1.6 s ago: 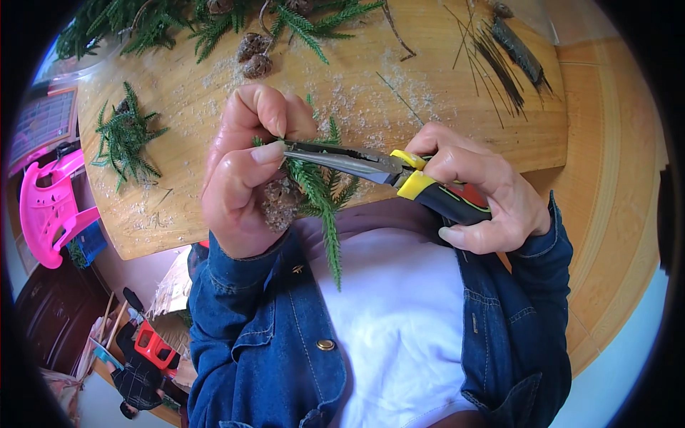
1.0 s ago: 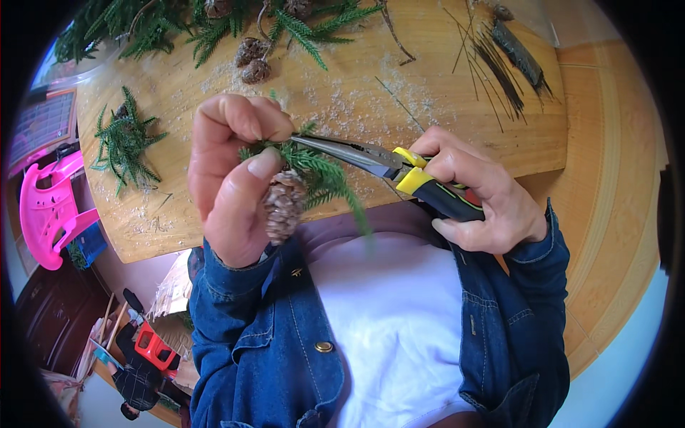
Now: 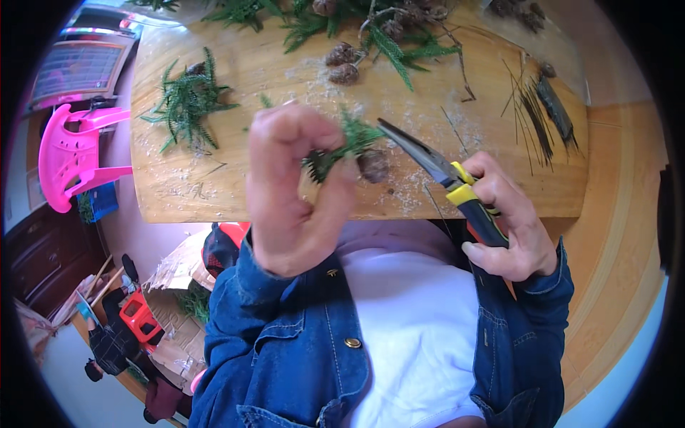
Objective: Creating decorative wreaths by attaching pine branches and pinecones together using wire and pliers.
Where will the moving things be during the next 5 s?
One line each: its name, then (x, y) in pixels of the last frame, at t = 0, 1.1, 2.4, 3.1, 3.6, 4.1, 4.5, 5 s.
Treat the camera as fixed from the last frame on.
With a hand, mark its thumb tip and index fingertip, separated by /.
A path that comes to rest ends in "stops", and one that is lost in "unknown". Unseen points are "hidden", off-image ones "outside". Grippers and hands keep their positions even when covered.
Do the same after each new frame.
yellow and black needle-nose pliers: (452, 181) (500, 110) stops
pine sprig with attached pinecone: (345, 150) (192, 83) stops
small brown pinecone: (547, 70) (547, 70) (547, 70) (547, 70) (543, 78) (535, 93) (504, 112) (462, 113)
thin dark piece of wire: hidden hidden hidden hidden hidden (542, 122) (508, 125) (461, 114)
left hand: (331, 161)/(315, 129) (130, 117)/(136, 115) (542, 110)/(547, 108) (533, 88)/(527, 77) (546, 64)/(539, 50) (519, 83)/(530, 71) (485, 117)/(500, 75) (450, 135)/(456, 75)
right hand: (475, 241)/(466, 210) (531, 138)/(545, 130) (552, 138)/(556, 135) (561, 151)/(563, 146) (581, 152)/(581, 151) (554, 156)/(559, 153) (522, 161)/(531, 155) (492, 156)/(498, 151)

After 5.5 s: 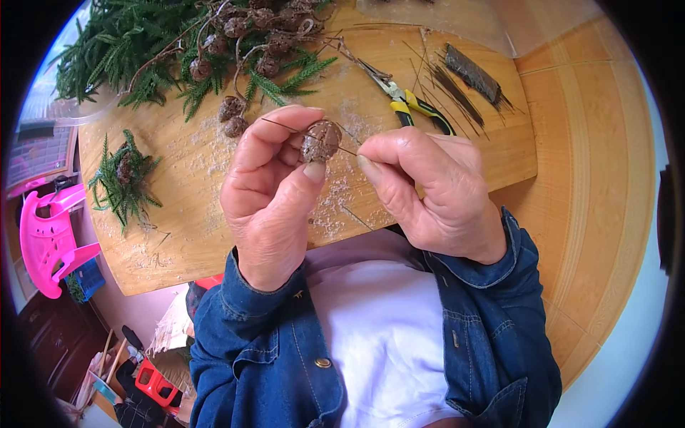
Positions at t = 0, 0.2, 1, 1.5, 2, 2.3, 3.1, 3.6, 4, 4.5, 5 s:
small brown pinecone: (321, 140) (324, 140) (341, 151) (360, 142) (363, 150) (357, 152) (356, 162) (353, 160) (347, 153) stops
thin dark piece of wire: (321, 140) (326, 142) (335, 138) (349, 136) (364, 157) (362, 162) (363, 169) (364, 164) (359, 162) stops
left hand: (316, 170)/(307, 108) (317, 170)/(309, 110) (330, 178)/(324, 120) (322, 132)/(340, 108) (329, 132)/(349, 112) (329, 136)/(346, 122) (325, 142)/(347, 133) (321, 149)/(343, 134) (315, 144)/(331, 130) (309, 144)/(329, 131) (316, 138)/(332, 130)
right hand: (368, 164)/(371, 155) (373, 164)/(374, 156) (380, 166)/(382, 158) (387, 167)/(390, 156) (389, 173)/(392, 160) (384, 176)/(385, 163) (394, 178)/(387, 167) (382, 175)/(381, 170) (376, 178)/(373, 167) (371, 185)/(366, 173) (374, 174)/(370, 163)

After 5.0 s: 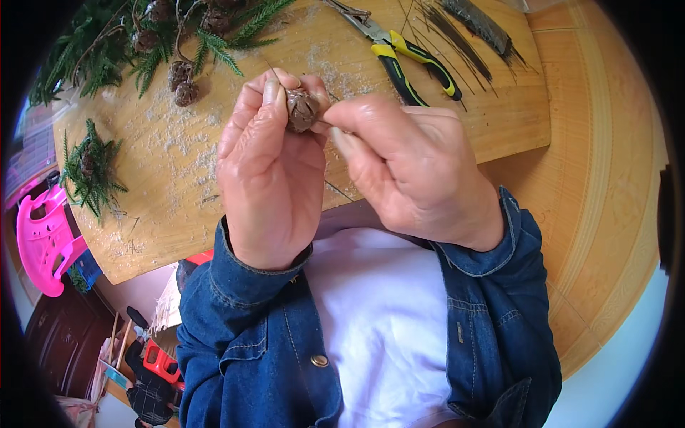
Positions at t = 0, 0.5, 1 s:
small brown pinecone: (301, 110) (276, 105) (271, 111)
thin dark piece of wire: (322, 123) (314, 139) (317, 140)
left hand: (267, 93)/(288, 81) (242, 99)/(267, 71) (231, 105)/(256, 72)
right hand: (349, 133)/(341, 119) (376, 168)/(371, 156) (365, 170)/(369, 163)

